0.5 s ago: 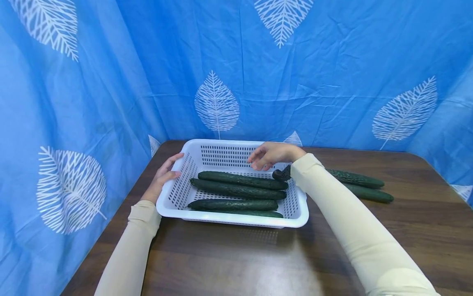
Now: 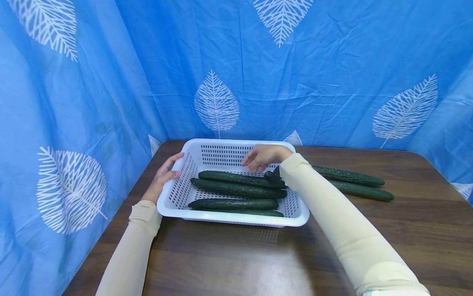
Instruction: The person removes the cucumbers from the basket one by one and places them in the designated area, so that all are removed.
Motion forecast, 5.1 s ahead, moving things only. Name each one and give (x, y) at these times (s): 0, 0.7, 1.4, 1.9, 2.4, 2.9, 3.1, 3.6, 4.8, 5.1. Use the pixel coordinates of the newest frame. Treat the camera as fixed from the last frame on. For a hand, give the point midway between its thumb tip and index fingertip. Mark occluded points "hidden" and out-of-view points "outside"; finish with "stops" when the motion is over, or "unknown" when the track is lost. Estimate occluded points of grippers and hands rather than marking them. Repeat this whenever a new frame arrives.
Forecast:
dark green cucumber: (242, 180) (242, 180) (242, 178) (240, 170) (240, 161) (241, 153) (243, 153) (252, 154) (292, 165) (302, 170)
right hand: (247, 168) (243, 176) (242, 178) (240, 171) (238, 163) (240, 156) (243, 155) (256, 155) (294, 166) (303, 171)

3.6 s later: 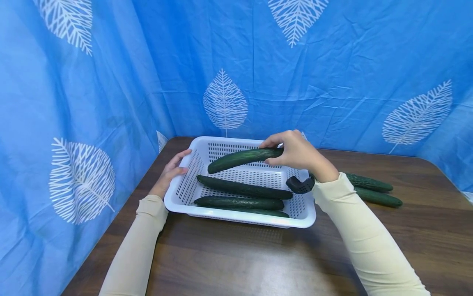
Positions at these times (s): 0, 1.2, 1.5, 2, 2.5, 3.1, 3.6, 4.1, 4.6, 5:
dark green cucumber: (262, 154) (303, 166) (313, 172) (331, 175) (353, 178) (373, 179) (378, 182) (369, 189) (365, 194) (366, 196)
right hand: (265, 155) (303, 168) (312, 173) (330, 178) (352, 181) (372, 182) (376, 186) (360, 192) (352, 197) (351, 199)

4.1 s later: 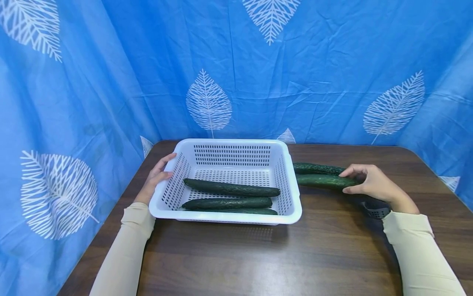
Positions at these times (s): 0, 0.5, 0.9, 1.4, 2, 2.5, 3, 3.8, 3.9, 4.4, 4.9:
dark green cucumber: (344, 183) (339, 188) (339, 190) (333, 191) stops
right hand: (344, 184) (336, 190) (336, 192) (336, 187) (335, 182) (327, 182) (320, 185) (302, 189) (298, 190) (278, 186) (259, 180)

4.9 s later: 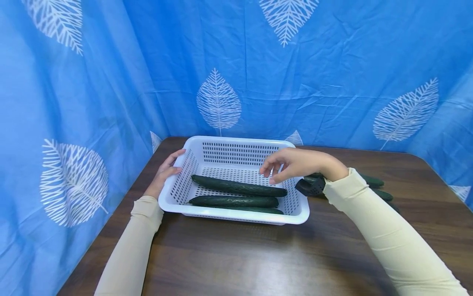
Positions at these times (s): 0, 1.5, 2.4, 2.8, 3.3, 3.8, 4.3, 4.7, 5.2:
dark green cucumber: (239, 187) (239, 187) (239, 187) (237, 186) (238, 184) (239, 169) (240, 162) (241, 157) (254, 160)
right hand: (267, 180) (242, 170) (239, 186) (239, 189) (239, 186) (240, 171) (242, 163) (247, 157) (261, 161)

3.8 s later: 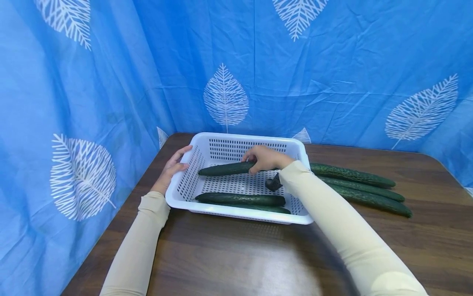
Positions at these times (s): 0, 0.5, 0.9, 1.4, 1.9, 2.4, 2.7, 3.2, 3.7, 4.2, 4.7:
dark green cucumber: (246, 167) (247, 160) (248, 154) (263, 159) (280, 167) (300, 175) (310, 177) (325, 182) (342, 187) (362, 192) (375, 196)
right hand: (247, 169) (249, 160) (255, 155) (269, 159) (287, 169) (307, 177) (317, 181) (331, 185) (348, 189) (369, 194) (384, 199)

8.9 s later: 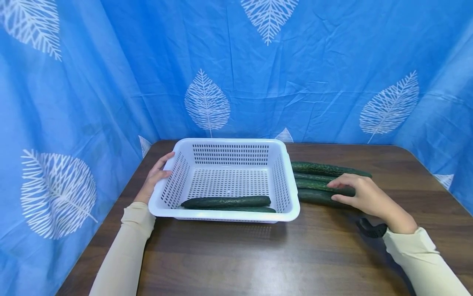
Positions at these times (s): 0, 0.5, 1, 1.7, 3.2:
right hand: (333, 194) (321, 187) (308, 184) (286, 187) (238, 186)

